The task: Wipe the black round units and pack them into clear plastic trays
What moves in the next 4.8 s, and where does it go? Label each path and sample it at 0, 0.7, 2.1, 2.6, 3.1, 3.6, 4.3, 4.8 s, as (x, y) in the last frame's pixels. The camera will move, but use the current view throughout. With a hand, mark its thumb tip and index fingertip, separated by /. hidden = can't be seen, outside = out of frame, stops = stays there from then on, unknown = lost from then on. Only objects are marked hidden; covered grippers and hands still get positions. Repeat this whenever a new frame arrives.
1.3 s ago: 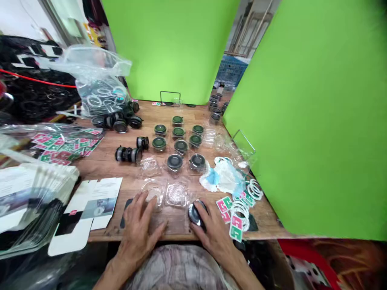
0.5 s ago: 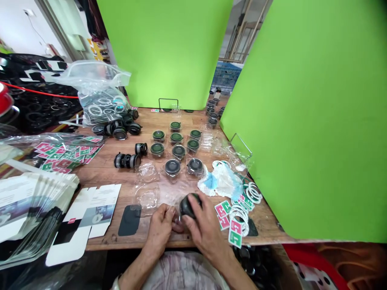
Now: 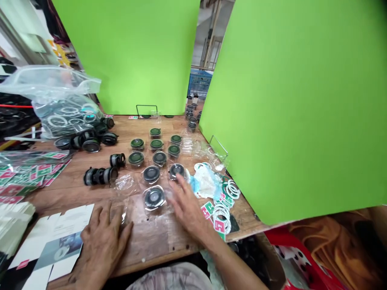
black round unit: (93, 176) (93, 176) hidden (120, 245) (122, 240) (144, 227) (118, 229) (98, 231)
black round unit: (109, 175) (109, 175) hidden (140, 235) (166, 232) stops
blue and white cloth: (206, 182) (206, 182) (206, 182) (206, 182) (206, 182) (216, 180) (150, 284) (210, 222)
right hand: (174, 195)/(171, 179) (204, 199)/(203, 201) (217, 198)/(213, 195) (126, 259)/(139, 205) (157, 247)/(160, 223) (224, 177)/(222, 178) (160, 260)/(163, 263) (213, 213)/(214, 209)

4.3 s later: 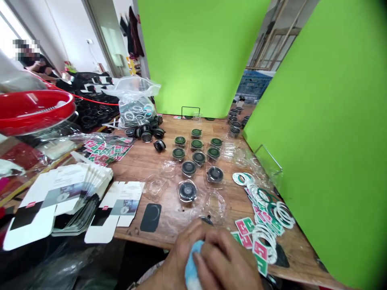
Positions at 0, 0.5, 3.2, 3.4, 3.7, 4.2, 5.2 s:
black round unit: (167, 208) (152, 203) (154, 175) stops
black round unit: (206, 221) (206, 221) (192, 222) (193, 220) (194, 218) (159, 198) (156, 197)
clear plastic tray: (215, 204) (215, 204) (215, 204) (215, 204) (195, 224) (161, 201) (156, 199)
blue and white cloth: (194, 266) (254, 238) (246, 246) (236, 229) (228, 222) (257, 230) (257, 230)
left hand: (222, 278)/(221, 248) (156, 202)/(146, 182) (191, 211)/(196, 207) unknown
right hand: (211, 248)/(209, 253) (263, 229)/(263, 226) (242, 236)/(233, 230) (229, 224)/(224, 212) (232, 208)/(229, 201) (221, 213)/(219, 207) (264, 187)/(260, 189)

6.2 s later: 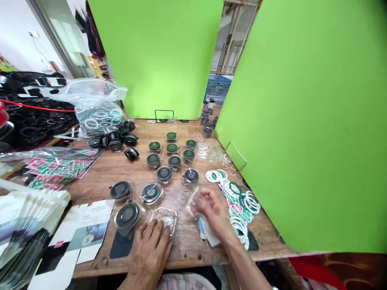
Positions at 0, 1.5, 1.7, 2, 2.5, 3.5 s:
black round unit: (131, 154) (147, 215) (150, 222) (155, 233) (159, 214) (150, 190)
clear plastic tray: (163, 221) (155, 221) (155, 221) (155, 221) (161, 215) (150, 192)
clear plastic tray: (195, 202) (174, 193) (174, 193) (174, 193) (174, 190) (170, 217)
blue and white cloth: (207, 230) (213, 228) (178, 241) (219, 213) (217, 218) (217, 218)
left hand: (166, 238)/(170, 229) (144, 232)/(152, 193) (177, 225)/(188, 230) (161, 229)/(158, 208) (164, 221)/(162, 205) (178, 241)/(187, 225)
right hand: (199, 200)/(198, 194) (224, 223)/(222, 216) (178, 262)/(172, 265) (218, 230)/(214, 223) (180, 197)/(176, 182) (216, 160)/(222, 147)

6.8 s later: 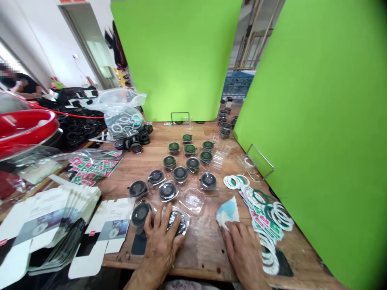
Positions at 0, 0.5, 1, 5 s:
black round unit: (176, 223) (174, 211) stops
black round unit: (137, 147) (135, 139) (160, 158) (187, 188)
clear plastic tray: (178, 224) (174, 213) stops
blue and white cloth: (228, 213) hidden hidden (239, 226)
left hand: (177, 232)/(181, 217) (142, 141)/(137, 141) (160, 165)/(163, 157) (164, 170)/(160, 149)

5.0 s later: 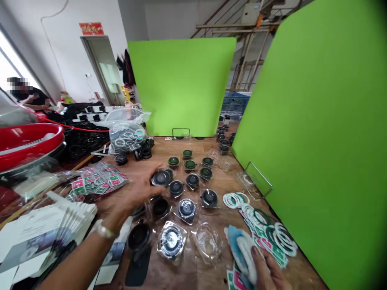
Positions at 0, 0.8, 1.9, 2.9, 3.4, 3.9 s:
black round unit: (138, 209) (138, 209) (135, 205) (132, 182) stops
black round unit: (139, 236) (139, 236) (145, 223) (146, 191) stops
black round unit: (161, 177) (184, 226) (200, 224) (189, 189) (180, 199) (180, 199)
clear plastic tray: (138, 212) (138, 212) (135, 208) (132, 184) stops
clear plastic tray: (139, 239) (139, 239) (146, 226) (147, 193) stops
clear plastic tray: (207, 242) (207, 242) (199, 227) (189, 192) (180, 201) (180, 201)
blue and white cloth: (242, 251) (235, 243) (237, 247) stops
left hand: (164, 187)/(161, 165) (199, 233)/(191, 214) (161, 232)/(149, 211) (158, 189)/(147, 181) unknown
right hand: (258, 247)/(257, 247) (243, 248)/(243, 245) (186, 233)/(192, 207) (195, 179)/(198, 171) (209, 166)/(210, 159) (222, 157)/(224, 156)

